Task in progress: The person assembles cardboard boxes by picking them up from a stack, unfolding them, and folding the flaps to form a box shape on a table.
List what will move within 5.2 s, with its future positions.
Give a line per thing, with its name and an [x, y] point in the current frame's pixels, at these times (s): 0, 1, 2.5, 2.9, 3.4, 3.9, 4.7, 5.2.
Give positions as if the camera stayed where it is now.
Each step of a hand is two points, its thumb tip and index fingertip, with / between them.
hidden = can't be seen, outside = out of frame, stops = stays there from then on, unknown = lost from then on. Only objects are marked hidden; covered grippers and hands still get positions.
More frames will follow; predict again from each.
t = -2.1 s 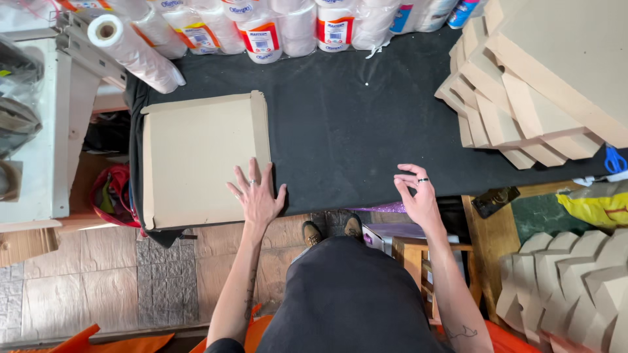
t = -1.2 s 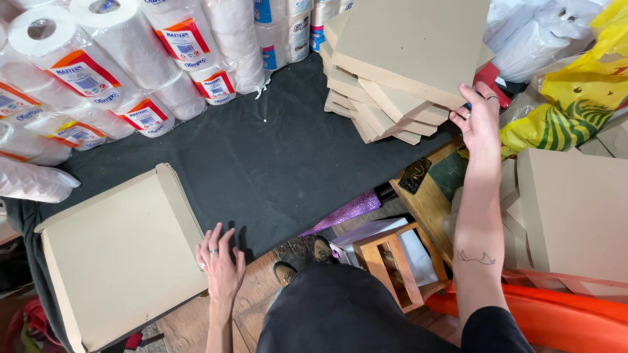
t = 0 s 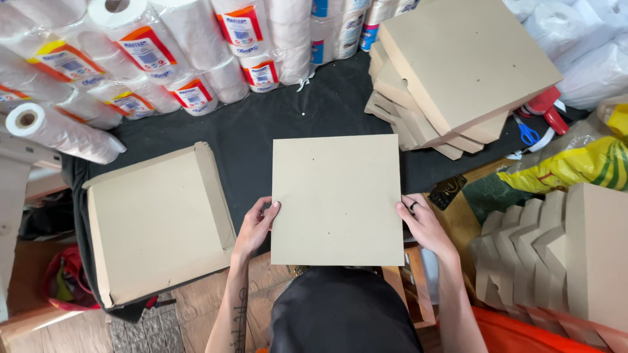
shallow brown cardboard box: [337, 200] [293, 176] [300, 176] [300, 161] [296, 161] [304, 164] [301, 156] [302, 156]
left hand: [278, 204]/[281, 201] [241, 215]/[245, 189] [266, 244]/[265, 217] [322, 220]/[312, 217] [327, 211]/[325, 213] [272, 206]/[281, 201] [331, 210]/[326, 210] [324, 211]/[323, 211]
right hand: [396, 205]/[394, 197] [352, 199]/[351, 181] [365, 214]/[367, 220] [334, 227]/[335, 222] [342, 215]/[341, 213] [371, 210]/[370, 208] [344, 217]/[345, 213] [351, 217]/[353, 215]

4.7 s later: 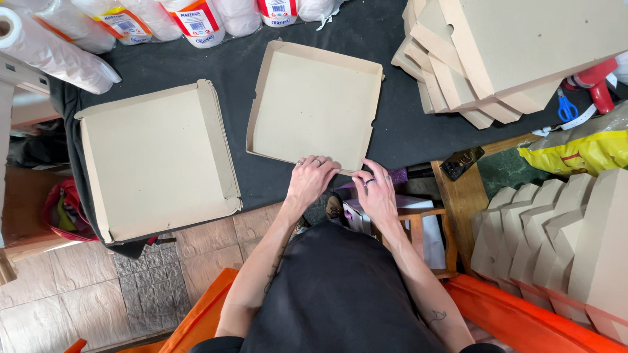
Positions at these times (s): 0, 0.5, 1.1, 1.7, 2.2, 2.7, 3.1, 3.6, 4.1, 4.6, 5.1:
shallow brown cardboard box: [315, 107] [316, 108] [317, 106] [307, 103] [307, 103] [306, 104] [309, 111] [299, 110] [148, 158] [157, 163] [153, 166]
left hand: [340, 170]/[335, 170] [333, 171]/[332, 171] [252, 161]/[253, 144] [342, 176]/[334, 175] [328, 169]/[327, 169] [329, 171]/[327, 171] [314, 181]/[317, 164] [264, 172]/[265, 152] [164, 197]/[164, 201] [173, 201]/[168, 219] [170, 214]/[180, 227]
right hand: [354, 179]/[356, 175] [361, 180]/[363, 177] [365, 183]/[365, 178] [343, 184]/[344, 178] [340, 177]/[341, 174] [343, 180]/[344, 177] [359, 187]/[360, 186] [364, 179]/[371, 171] [328, 190]/[331, 171] stops

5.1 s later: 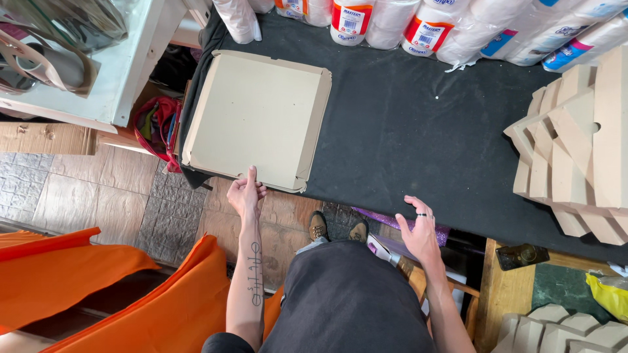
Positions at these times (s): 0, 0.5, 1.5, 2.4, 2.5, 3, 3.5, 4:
shallow brown cardboard box: [612, 132] [612, 132] [612, 132] [612, 132] [612, 132] outside [504, 189] [417, 193]
left hand: [253, 166]/[253, 181] [213, 160]/[204, 166] [276, 138]/[255, 120] [346, 170]/[344, 155] [372, 197]/[374, 185] [437, 215]/[445, 191] [442, 175]/[439, 165] [356, 167]/[357, 159]
right hand: [398, 216]/[406, 202] [399, 216]/[407, 202] [399, 215]/[403, 203] [607, 224]/[598, 236] outside/[626, 234] [587, 227]/[586, 239] [490, 265]/[494, 263] [493, 228]/[490, 215]

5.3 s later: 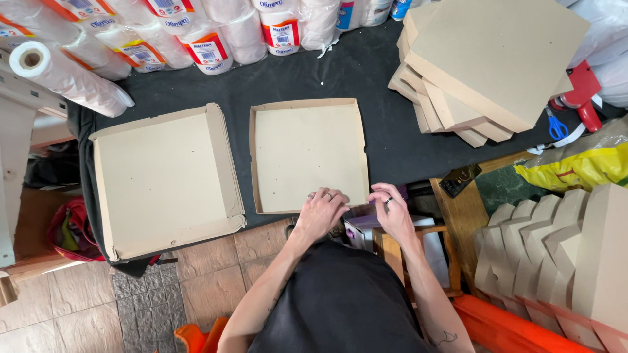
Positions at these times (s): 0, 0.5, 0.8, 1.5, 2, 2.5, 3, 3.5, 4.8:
shallow brown cardboard box: [308, 156] [304, 145] [304, 147] [311, 147] [320, 133] [320, 134] [321, 137] [317, 131] [321, 138]
left hand: [350, 209]/[344, 203] [340, 190]/[334, 191] [339, 194]/[333, 196] [260, 205]/[269, 191] [344, 192]/[341, 191] [344, 191]/[343, 190] [251, 181]/[262, 157] [333, 201]/[322, 192] [264, 196]/[271, 173]
right hand: [379, 198]/[368, 200] [358, 195]/[356, 191] [360, 197]/[357, 195] [378, 191]/[379, 185] [356, 198]/[359, 196] [366, 199]/[367, 197] [373, 204]/[371, 200] [346, 210]/[347, 206] [388, 188]/[389, 182]

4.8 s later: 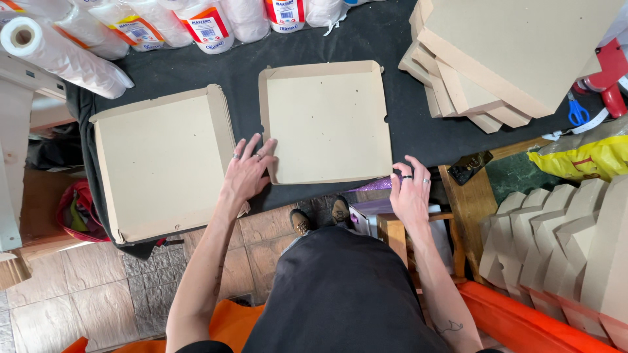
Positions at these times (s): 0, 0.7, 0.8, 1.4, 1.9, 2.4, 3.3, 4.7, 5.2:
shallow brown cardboard box: [325, 123] [322, 111] [322, 110] [327, 116] [314, 127] [137, 148] [161, 168] [166, 169] [166, 169]
shallow brown cardboard box: [518, 43] [518, 43] [518, 43] [518, 43] [518, 43] [518, 43] [518, 43] [518, 43] [518, 29]
left hand: [266, 182]/[273, 159] [344, 174]/[332, 175] [344, 175]/[332, 176] [296, 180]/[304, 154] [271, 175]/[280, 153] [182, 199]/[184, 199] [193, 209]/[193, 220] [199, 195]/[190, 192] [320, 183]/[320, 173]
right hand: [394, 176]/[395, 170] [355, 183]/[360, 182] [354, 182]/[356, 181] [380, 187]/[380, 187] [385, 179]/[392, 172] [343, 183]/[350, 167] [340, 183]/[347, 167] [445, 140]/[454, 144] [542, 101]/[566, 108]

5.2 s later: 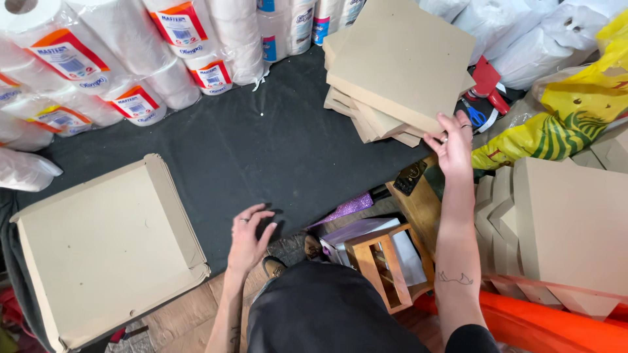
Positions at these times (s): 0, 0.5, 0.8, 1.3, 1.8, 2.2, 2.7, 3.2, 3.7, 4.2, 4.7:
shallow brown cardboard box: [402, 64] [396, 156] [348, 194] [294, 196] [252, 188] [247, 187] [245, 177] [247, 183] [253, 172] [247, 170] [256, 172]
left hand: [274, 225]/[272, 216] [275, 176]/[290, 165] [271, 192]/[275, 178] [212, 224]/[220, 211] [203, 212]/[196, 190] [280, 215]/[273, 208] [296, 215]/[292, 215] [264, 225]/[279, 221] [260, 236]/[246, 220] [299, 210]/[294, 212] [243, 212]/[254, 200]
right hand: [439, 115]/[460, 116] [422, 206]/[439, 182] [395, 221]/[390, 208] [365, 192]/[357, 180] [321, 181]/[317, 163] [322, 208]/[322, 204] [319, 215]/[316, 211] [333, 210]/[332, 208] [312, 219]/[310, 212] [314, 213]/[314, 210] [339, 206]/[336, 205]

